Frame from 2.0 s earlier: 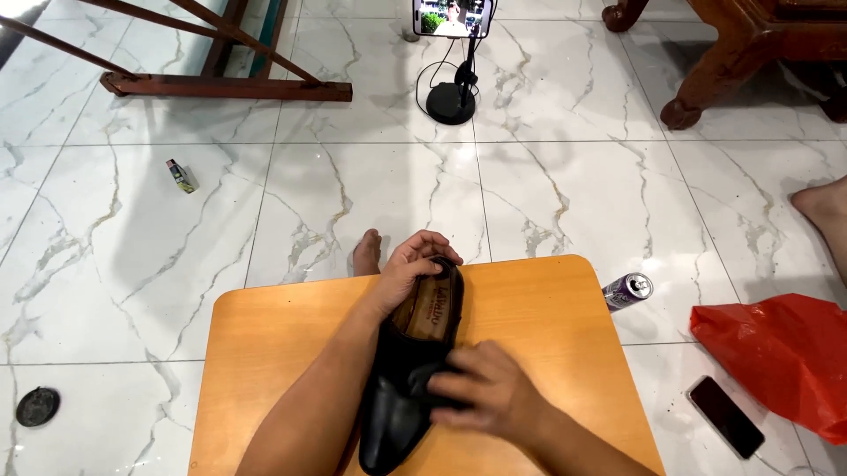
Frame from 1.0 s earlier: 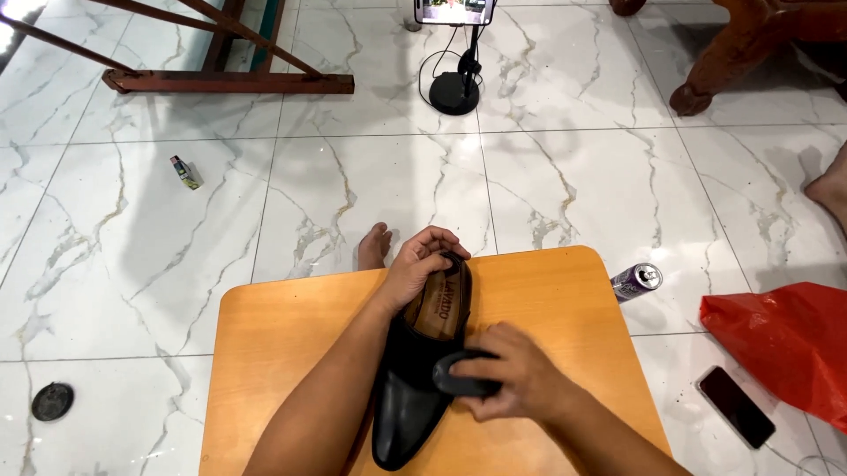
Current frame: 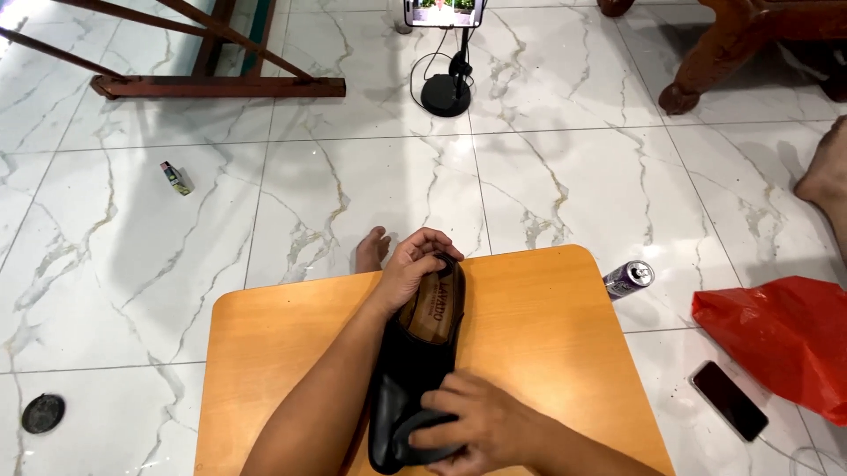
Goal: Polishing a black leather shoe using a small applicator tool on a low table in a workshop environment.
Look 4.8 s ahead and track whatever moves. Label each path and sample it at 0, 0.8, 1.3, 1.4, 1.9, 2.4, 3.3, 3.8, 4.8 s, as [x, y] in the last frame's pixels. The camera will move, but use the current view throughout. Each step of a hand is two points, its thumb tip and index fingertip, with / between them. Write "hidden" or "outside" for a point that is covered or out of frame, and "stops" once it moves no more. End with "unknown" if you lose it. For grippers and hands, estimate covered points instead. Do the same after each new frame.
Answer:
black leather shoe: [416, 357] [434, 292] [433, 305] [432, 306] [435, 312] [428, 324] [421, 359] [417, 355] [414, 360]
small black polish applicator: [426, 438] hidden hidden hidden [471, 360] [476, 372] [471, 399] [453, 399] [442, 367]

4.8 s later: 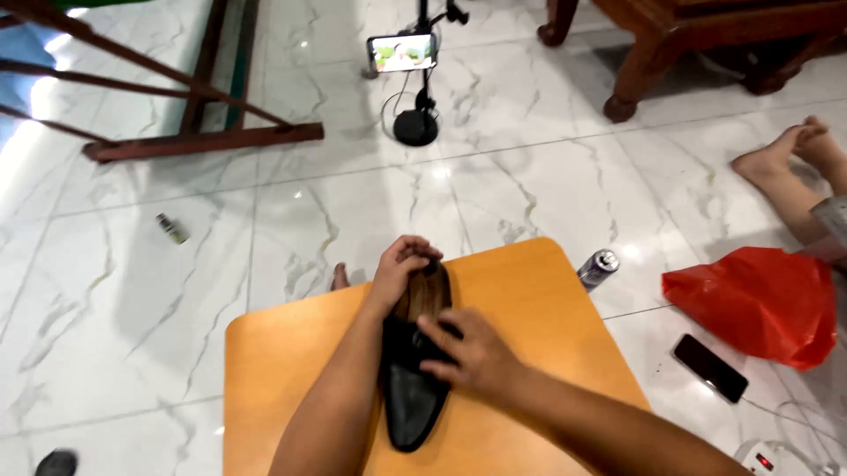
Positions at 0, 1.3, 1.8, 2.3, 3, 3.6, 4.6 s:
small black polish applicator: [439, 344] [431, 406] [434, 407] [436, 421] [429, 420] [451, 359] [434, 401]
right hand: [425, 364]/[422, 323] [425, 437]/[412, 418] [454, 439]/[447, 440] [437, 450]/[419, 438] [431, 442]/[412, 439] [447, 378]/[434, 362] [432, 417]/[420, 411]

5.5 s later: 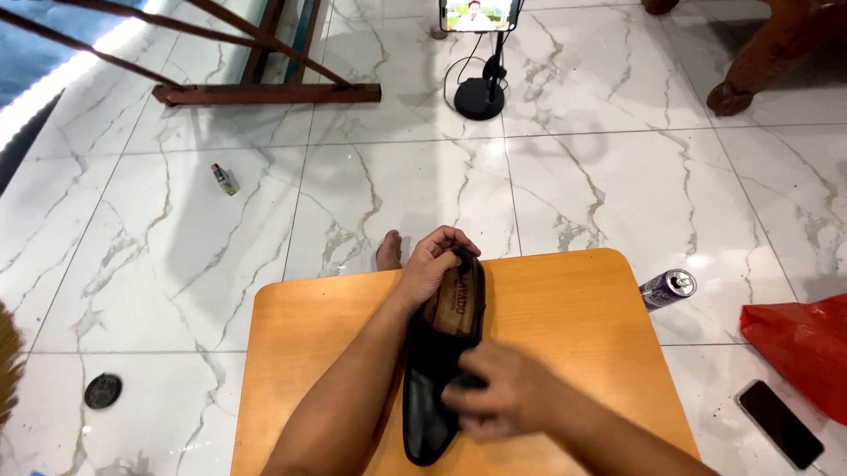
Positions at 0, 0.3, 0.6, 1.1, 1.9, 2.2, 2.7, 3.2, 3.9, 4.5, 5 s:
small black polish applicator: [464, 393] [474, 383] [455, 425] [465, 401] [443, 435] [457, 395] [445, 430] [457, 415] [451, 431] [462, 393] [477, 392]
right hand: [460, 413]/[447, 398] [463, 411]/[446, 397] [450, 448]/[434, 435] [452, 426]/[445, 405] [450, 457]/[429, 445] [449, 416]/[442, 403] [443, 460]/[429, 448] [450, 441]/[444, 429] [452, 448]/[439, 443] [451, 414]/[445, 398] [467, 426]/[455, 396]

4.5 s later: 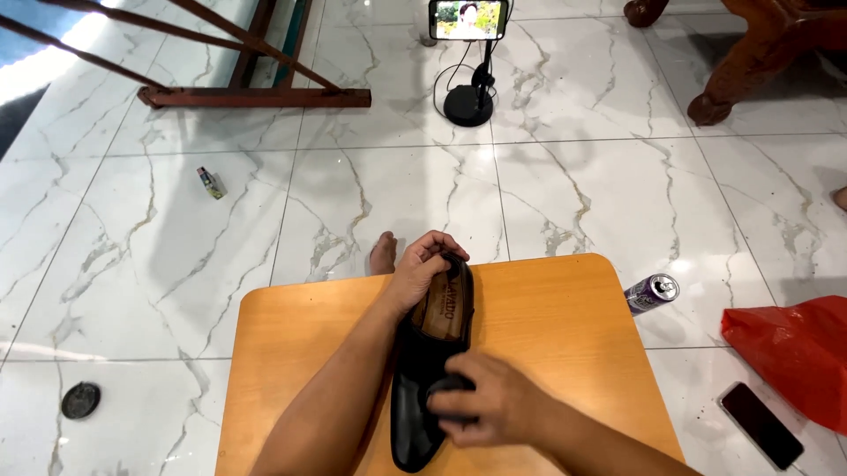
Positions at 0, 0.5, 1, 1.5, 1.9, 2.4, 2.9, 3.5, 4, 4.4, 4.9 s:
black leather shoe: [431, 354] [426, 351] [428, 319] [409, 391] [455, 355] [447, 332] [408, 306] [450, 324] [457, 323] [448, 334] [440, 335]
small black polish applicator: [451, 398] [468, 397] [499, 364] [510, 309] [533, 294] [520, 296] [525, 295] [526, 301] [527, 295] [499, 304] [568, 259]
left hand: [448, 263]/[454, 251] [446, 270]/[456, 255] [406, 269]/[411, 251] [342, 396]/[346, 349] [434, 340]/[455, 312] [425, 327]/[455, 292] [367, 248]/[395, 273] [419, 326]/[435, 312] [416, 268]/[451, 302] [429, 332]/[429, 315] [426, 326]/[431, 308]
right hand: [440, 419]/[435, 403] [456, 432]/[444, 401] [473, 375]/[474, 350] [519, 293]/[515, 278] [529, 297]/[532, 278] [505, 295]/[506, 275] [501, 299]/[509, 275] [509, 306]/[515, 281] [508, 298]/[512, 273] [491, 302]/[492, 274] [510, 280]/[496, 225]

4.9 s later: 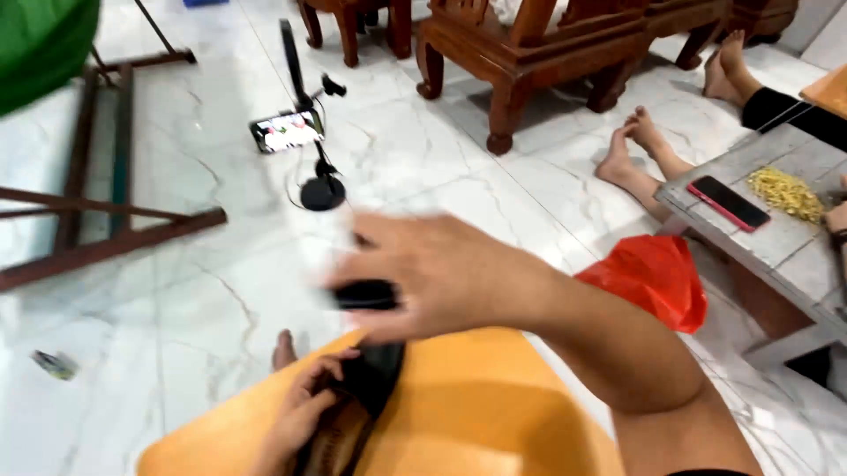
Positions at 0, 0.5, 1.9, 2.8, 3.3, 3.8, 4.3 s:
black leather shoe: [351, 410] [351, 396] [343, 405] [344, 401] [342, 411] [366, 382] [360, 395]
small black polish applicator: [364, 294] [398, 326] [378, 342] [440, 325] [430, 327] [426, 304] [403, 340]
right hand: [341, 322]/[318, 290] [385, 333]/[383, 312] [372, 361]/[361, 337] [431, 329]/[434, 315] [400, 336]/[400, 294] [416, 314]/[421, 289] [401, 337]/[398, 316]

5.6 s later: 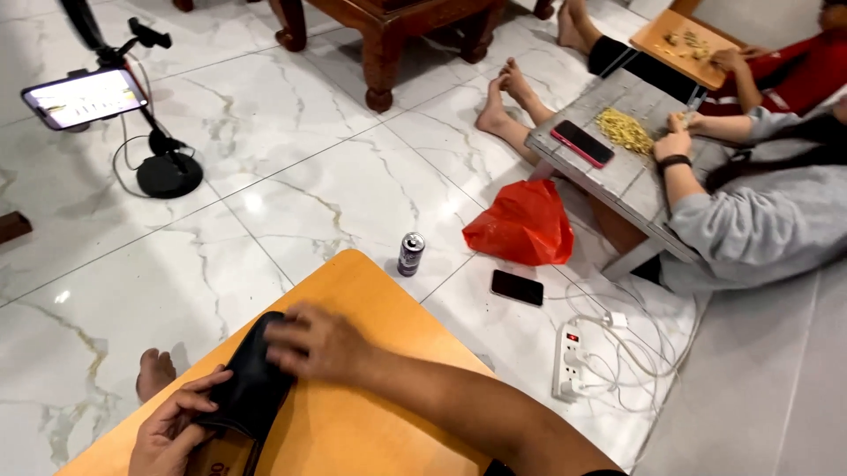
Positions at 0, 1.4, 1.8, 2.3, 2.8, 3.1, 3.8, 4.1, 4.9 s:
black leather shoe: [244, 410] [235, 437] [230, 439] [236, 430] [232, 441] [247, 395] [236, 387] [237, 398] [244, 397]
small black polish applicator: [288, 344] [297, 360] [285, 397] [285, 323] [280, 394] [280, 394] [296, 355] [282, 352] [287, 386]
left hand: [214, 432]/[212, 418] [208, 435]/[214, 414] [203, 436]/[200, 417] [208, 434]/[211, 405] [213, 433]/[216, 414] [206, 432]/[217, 421] [178, 357]/[200, 368] [180, 438]/[203, 428] [207, 428]/[214, 416]
right hand: [272, 354]/[270, 331] [280, 365]/[276, 349] [278, 401]/[262, 392] [271, 345]/[272, 338] [267, 404]/[256, 390] [275, 402]/[261, 372] [285, 369]/[274, 352] [276, 376]/[265, 350] [277, 396]/[261, 367]

